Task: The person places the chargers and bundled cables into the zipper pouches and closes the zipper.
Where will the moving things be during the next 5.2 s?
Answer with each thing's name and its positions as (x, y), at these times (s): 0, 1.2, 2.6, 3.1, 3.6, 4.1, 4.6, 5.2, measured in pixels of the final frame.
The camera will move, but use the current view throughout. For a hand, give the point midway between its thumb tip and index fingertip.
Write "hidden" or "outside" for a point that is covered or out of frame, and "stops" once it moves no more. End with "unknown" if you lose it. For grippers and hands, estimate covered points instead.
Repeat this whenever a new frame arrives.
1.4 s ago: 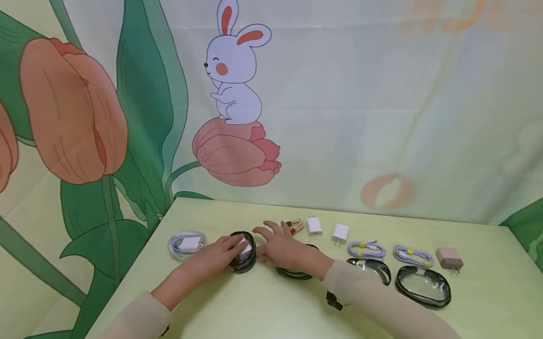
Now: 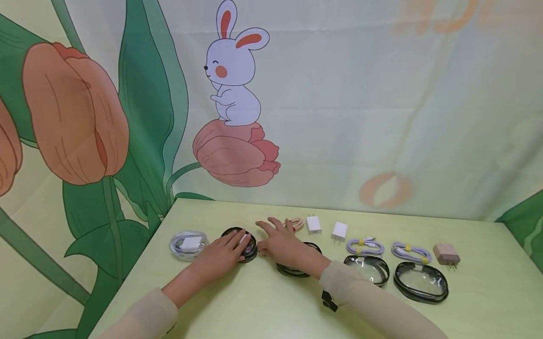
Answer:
left hand: (243, 239) (240, 235) (239, 240) (238, 241) (258, 244) (279, 249) (286, 254) (283, 257)
right hand: (256, 243) (254, 240) (258, 241) (276, 235) (293, 233) (297, 232) (297, 229) (295, 226)

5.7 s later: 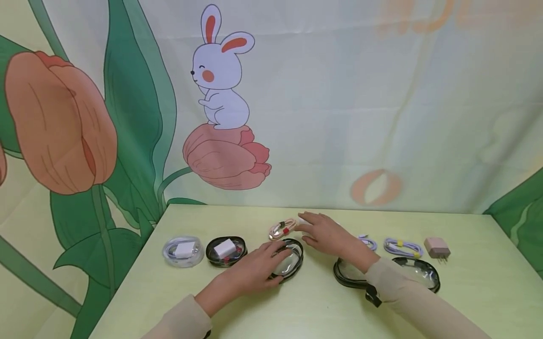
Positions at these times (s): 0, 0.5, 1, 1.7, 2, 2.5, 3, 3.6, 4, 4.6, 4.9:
left hand: (280, 253) (280, 258) (281, 251) (281, 250) (278, 246) (277, 241) stops
right hand: (290, 226) (290, 227) (284, 221) (276, 221) (276, 223) (275, 222) (279, 220) (280, 224) (278, 228) (279, 221) (282, 219)

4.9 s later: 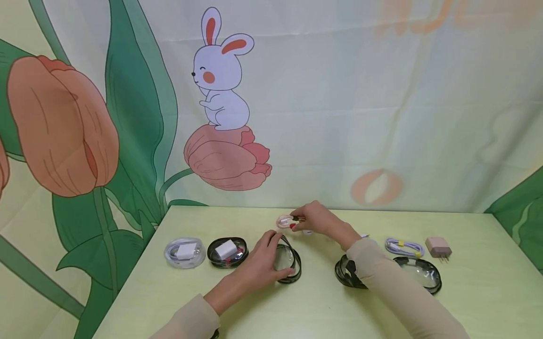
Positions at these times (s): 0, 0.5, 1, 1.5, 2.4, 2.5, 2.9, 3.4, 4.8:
black-rimmed clear zipper pouch: (285, 261) (285, 261) (274, 250) (275, 252) (278, 254) stops
bundled pink cable: (288, 221) (292, 220) (291, 225) (288, 238) (284, 246) (283, 246) hidden hidden (286, 254)
left hand: (280, 240) (279, 240) (271, 233) (273, 234) (276, 238) stops
right hand: (283, 218) (286, 217) (285, 223) (284, 234) (281, 240) (281, 240) (282, 236) (279, 242) (291, 220)

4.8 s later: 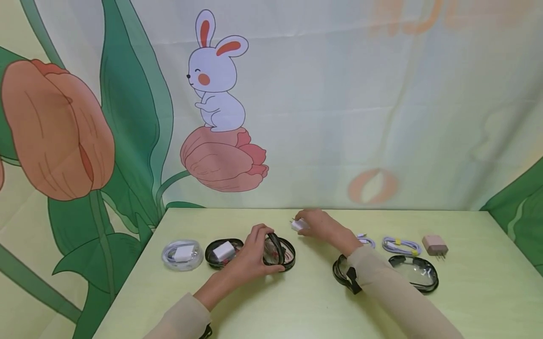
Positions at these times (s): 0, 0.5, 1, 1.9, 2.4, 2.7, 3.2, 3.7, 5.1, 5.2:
white charger: (299, 225) (298, 226) (298, 225) (297, 221) (293, 220) (294, 222) (298, 221) (293, 229) (281, 243) (281, 243)
right hand: (289, 220) (288, 221) (288, 220) (286, 217) (281, 217) (282, 217) (285, 218) (282, 226) (271, 238) (271, 238)

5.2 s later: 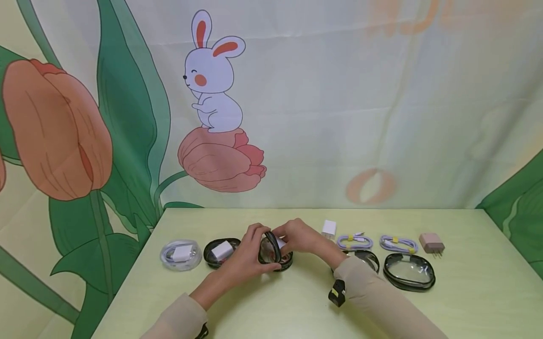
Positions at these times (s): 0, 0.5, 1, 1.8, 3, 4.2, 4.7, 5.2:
white charger: (279, 244) (276, 247) (270, 251) (279, 245) (277, 249) (279, 245) hidden hidden
left hand: (270, 238) (270, 239) (270, 238) (266, 249) (266, 255) (273, 246) stops
right hand: (269, 239) (271, 241) (270, 236) (284, 227) (285, 240) (292, 244) (289, 245) (287, 245)

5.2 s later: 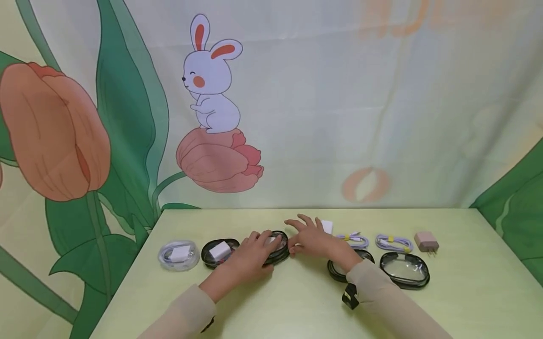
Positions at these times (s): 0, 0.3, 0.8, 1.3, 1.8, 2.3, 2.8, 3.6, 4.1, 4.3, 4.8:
right hand: (284, 244) (284, 238) (286, 243) (283, 249) (283, 248) (281, 237) (286, 244) (283, 256) (286, 253) (285, 250) (283, 256)

